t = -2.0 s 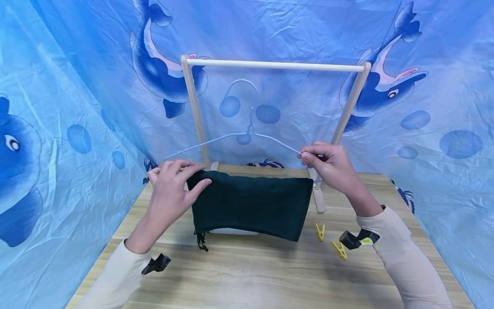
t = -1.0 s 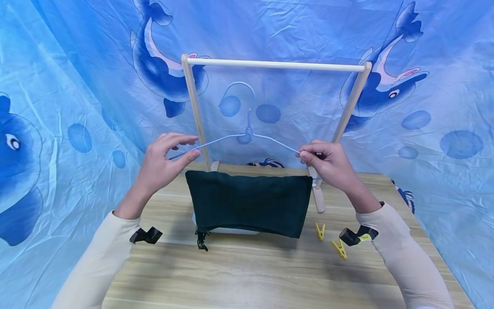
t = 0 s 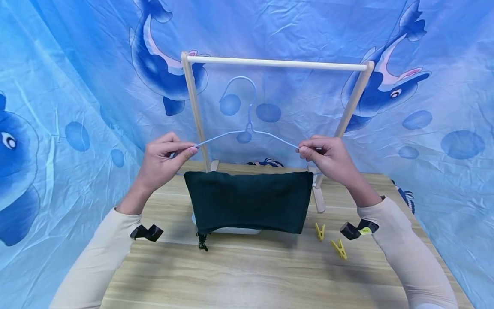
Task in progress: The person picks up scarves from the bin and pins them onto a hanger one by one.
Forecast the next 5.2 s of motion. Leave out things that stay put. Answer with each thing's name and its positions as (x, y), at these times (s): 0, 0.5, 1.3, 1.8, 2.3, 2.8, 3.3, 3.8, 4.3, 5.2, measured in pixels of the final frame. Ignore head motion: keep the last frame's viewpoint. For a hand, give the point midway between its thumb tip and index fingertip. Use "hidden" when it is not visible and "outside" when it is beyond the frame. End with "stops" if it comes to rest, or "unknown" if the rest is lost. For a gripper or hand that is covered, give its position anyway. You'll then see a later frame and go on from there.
light blue wire hanger: (249, 129) (249, 129) (243, 124) stops
dark green scarf: (248, 201) (248, 200) (244, 192) stops
yellow clothespin: (340, 250) (340, 250) (340, 250) (340, 250) (340, 250) (340, 250) (341, 246) (341, 244) (340, 227) (318, 186)
left hand: (189, 151) (188, 150) (183, 146) stops
right hand: (296, 150) (296, 150) (332, 153) (339, 186) (336, 218) (333, 237) (329, 245) (331, 243) (333, 227) (315, 186)

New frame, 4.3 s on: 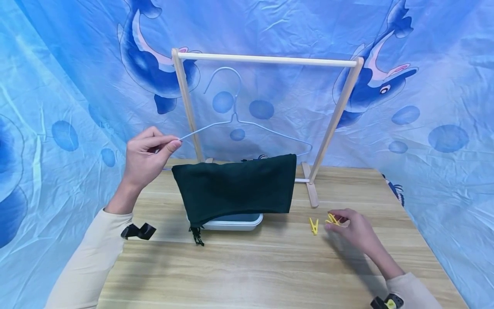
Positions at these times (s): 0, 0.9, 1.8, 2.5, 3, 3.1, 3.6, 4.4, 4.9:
dark green scarf: (235, 188) (236, 189) (237, 188) (237, 189) (235, 191) (234, 192) (235, 195) stops
yellow clothespin: (333, 221) (311, 178) (250, 153) (206, 152) (194, 159) (191, 159) (187, 164) stops
right hand: (326, 221) (308, 181) (249, 154) (202, 151) (190, 153) (187, 154) (182, 156) (178, 159) (189, 157)

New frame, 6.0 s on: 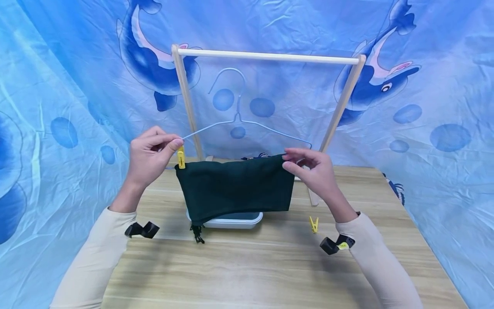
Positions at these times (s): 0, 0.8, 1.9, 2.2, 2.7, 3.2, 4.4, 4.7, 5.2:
yellow clothespin: (314, 225) (314, 225) (315, 225) (315, 223) (314, 218) (316, 208) (325, 170) (321, 159) (309, 151)
right hand: (282, 158) (311, 197) (310, 219) (307, 219) (307, 219) (311, 211) (325, 171) (322, 162) (312, 155)

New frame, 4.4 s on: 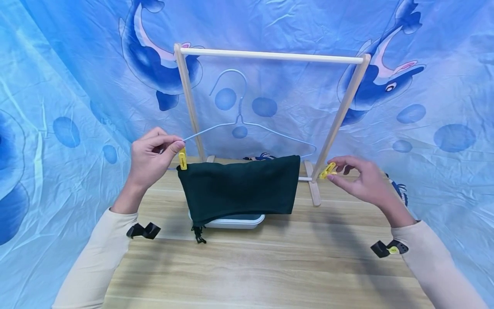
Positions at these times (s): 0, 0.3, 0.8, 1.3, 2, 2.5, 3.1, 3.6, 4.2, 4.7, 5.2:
yellow clothespin: (328, 170) (324, 159) (313, 152) (304, 154) (300, 160) (299, 157) (302, 159) (304, 162) stops
right hand: (327, 171) (324, 162) (315, 155) (306, 153) (299, 158) (296, 158) (306, 150) (293, 138) (278, 142) (282, 141) (284, 140)

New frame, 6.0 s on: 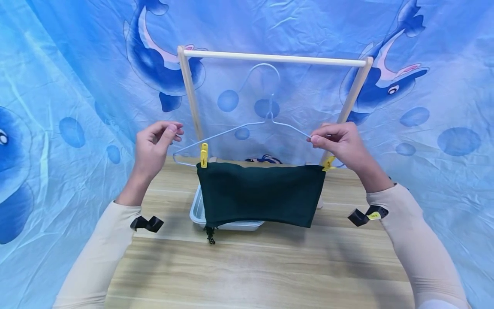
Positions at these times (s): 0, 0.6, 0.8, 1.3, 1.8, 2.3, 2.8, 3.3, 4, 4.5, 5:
light blue wire hanger: (269, 118) (295, 119) (304, 120) (326, 112) (344, 87) (342, 68) (327, 69) (316, 79) (307, 92) (302, 96) (301, 97)
dark green scarf: (260, 195) (279, 198) (286, 198) (303, 191) (319, 173) (319, 153) (310, 151) (303, 152) (295, 158) (292, 160) (291, 159)
yellow clothespin: (204, 155) (224, 154) (232, 153) (253, 139) (269, 114) (276, 95) (269, 96) (267, 100) (261, 110) stops
yellow clothespin: (329, 163) (354, 171) (364, 175) (385, 175) (401, 158) (396, 138) (377, 133) (362, 136) (349, 144) (343, 148) (341, 151)
left hand: (173, 126) (179, 120) (184, 123) (193, 125) (196, 127) stops
right hand: (308, 139) (334, 143) (344, 146) (368, 142) (385, 119) (381, 98) (362, 95) (347, 101) (335, 112) (329, 119) (325, 124)

